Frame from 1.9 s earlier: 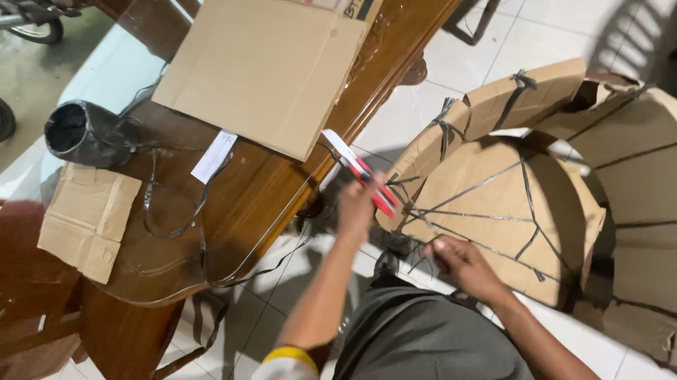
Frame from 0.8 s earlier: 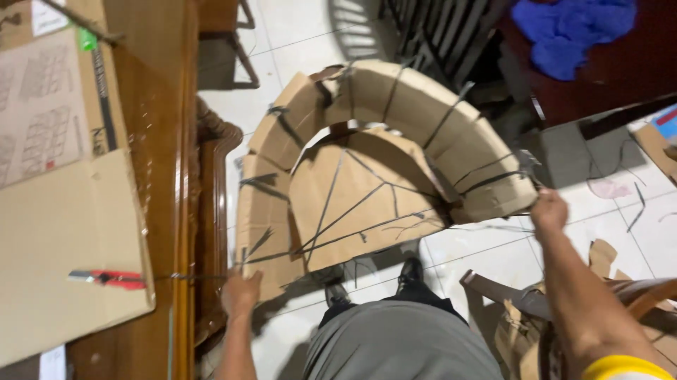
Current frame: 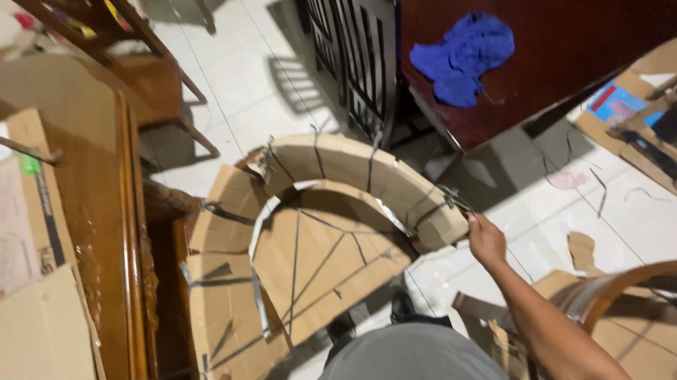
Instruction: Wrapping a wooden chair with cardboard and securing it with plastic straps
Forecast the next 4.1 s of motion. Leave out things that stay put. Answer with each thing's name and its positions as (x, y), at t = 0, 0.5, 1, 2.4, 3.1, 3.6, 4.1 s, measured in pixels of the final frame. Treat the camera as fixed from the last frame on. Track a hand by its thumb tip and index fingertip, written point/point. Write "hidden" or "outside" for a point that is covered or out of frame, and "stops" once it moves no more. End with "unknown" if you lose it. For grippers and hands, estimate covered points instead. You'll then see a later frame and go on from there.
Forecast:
black plastic strap: (463, 207) (350, 276) (349, 267) (344, 244) (346, 244) (349, 245) (352, 214)
right hand: (472, 215)/(466, 214) (382, 264)/(366, 261) (389, 271)/(383, 277) (458, 238)/(453, 238) (471, 234)/(469, 238) (475, 231)/(473, 236) (494, 195)/(492, 201)

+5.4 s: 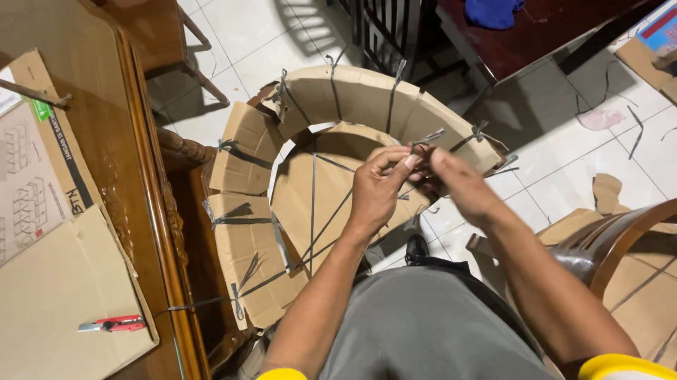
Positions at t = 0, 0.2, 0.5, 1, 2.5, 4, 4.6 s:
black plastic strap: (420, 146) (413, 151) (382, 191) (372, 185) (438, 178) (427, 200) (445, 186)
left hand: (411, 158)/(410, 155) (407, 163)/(411, 162) (388, 178)/(398, 188) (271, 167)/(298, 163) (339, 176)/(344, 207) (410, 190)/(411, 198) (402, 192)/(400, 207)
right hand: (436, 155)/(414, 152) (409, 169)/(390, 176) (381, 197)/(394, 223) (452, 188)/(447, 194) (552, 164)/(545, 177) (450, 203)/(448, 214) (489, 175)/(486, 175)

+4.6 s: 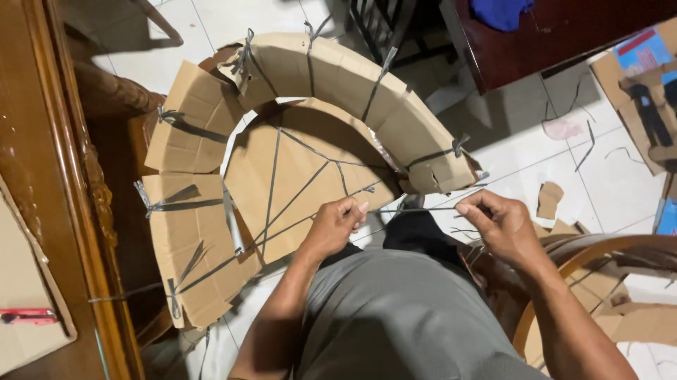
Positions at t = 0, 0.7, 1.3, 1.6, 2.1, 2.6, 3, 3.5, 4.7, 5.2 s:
black plastic strap: (413, 209) (487, 125) (485, 98) (478, 125) (436, 143) (399, 159) (373, 170) (425, 126) (373, 141) (363, 155)
left hand: (367, 207)/(363, 222) (410, 148)/(409, 155) (351, 173)/(357, 181) (373, 187)/(378, 190) (398, 183)/(403, 185) (388, 159)/(394, 163) (375, 165)/(382, 159) (427, 127)/(426, 141) (355, 137)/(362, 137) (364, 157)/(363, 155)
right hand: (460, 207)/(456, 207) (527, 110)/(526, 117) (534, 107)/(532, 110) (486, 125)/(485, 126) (437, 139)/(438, 140) (437, 139)/(440, 139) (454, 143)/(459, 143) (442, 119)/(446, 120) (456, 102)/(452, 95) (448, 105)/(441, 105)

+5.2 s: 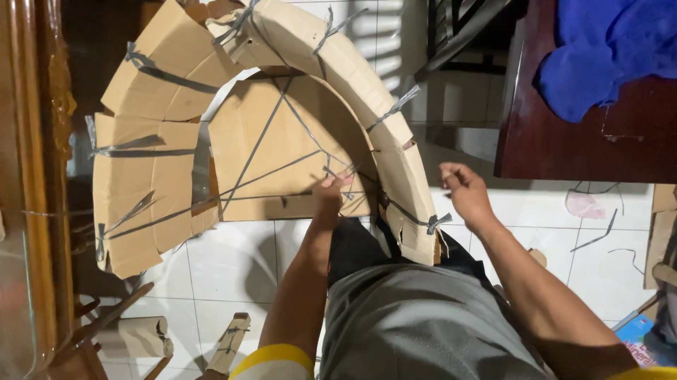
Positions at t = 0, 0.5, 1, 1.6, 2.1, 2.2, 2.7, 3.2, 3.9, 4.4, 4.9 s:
black plastic strap: (344, 174) (362, 185) (380, 181) (406, 175) (416, 183) (403, 175) (430, 185) (448, 167) (459, 181) (431, 166) (457, 193)
left hand: (343, 178)/(346, 173) (354, 192)/(351, 190) (357, 202)/(355, 194) (354, 203)/(351, 201) (394, 198)/(383, 207) (422, 192)/(407, 199) (398, 150)/(406, 155) (390, 164)/(397, 171) (423, 199)/(433, 193) (430, 195)/(421, 205) (432, 183)/(428, 197)
right hand: (447, 173)/(442, 167) (412, 193)/(406, 190) (395, 176)/(389, 178) (426, 162)/(420, 163) (437, 183)/(430, 188) (425, 187)/(415, 189) (463, 171)/(450, 178) (500, 184)/(488, 175) (469, 192)/(455, 200) (441, 187)/(439, 188) (489, 213)/(496, 192)

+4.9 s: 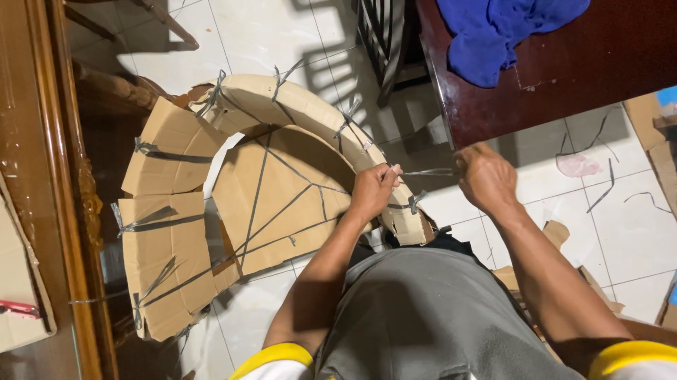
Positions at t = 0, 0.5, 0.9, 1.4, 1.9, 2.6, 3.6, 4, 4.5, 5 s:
black plastic strap: (425, 172) (395, 166) (382, 176) (395, 184) (394, 178) (395, 176) (398, 176) (396, 176) (417, 175) (398, 182)
left hand: (398, 168)/(401, 181) (388, 163)/(394, 170) (380, 162)/(383, 177) (397, 195)/(391, 183) (386, 194)/(384, 200) (376, 187)/(380, 188) (390, 191)/(388, 188) (390, 195)/(385, 201) (393, 179)/(397, 180) (408, 188)/(404, 177)
right hand: (462, 181)/(460, 162) (397, 180)/(398, 162) (394, 188)/(388, 187) (395, 185)/(401, 192) (409, 168)/(411, 170) (437, 134)/(434, 150) (438, 133)/(437, 148) (438, 136)/(437, 151) (471, 153)/(468, 171) (455, 161)/(460, 181)

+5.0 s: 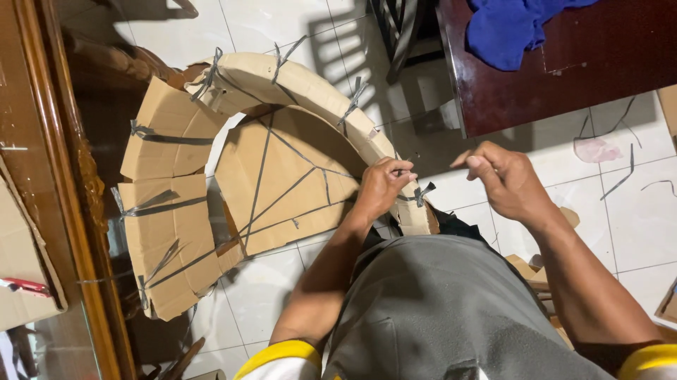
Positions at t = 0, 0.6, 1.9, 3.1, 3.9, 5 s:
left hand: (415, 179)/(411, 167) (408, 167)/(405, 172) (400, 173)/(389, 146) (397, 173)/(400, 169) (398, 177)/(392, 182) (341, 277)/(338, 282)
right hand: (467, 157)/(471, 178) (488, 111)/(507, 80) (402, 163)/(404, 160) (402, 173)/(408, 181) (398, 170)/(400, 173) (393, 200)/(411, 170)

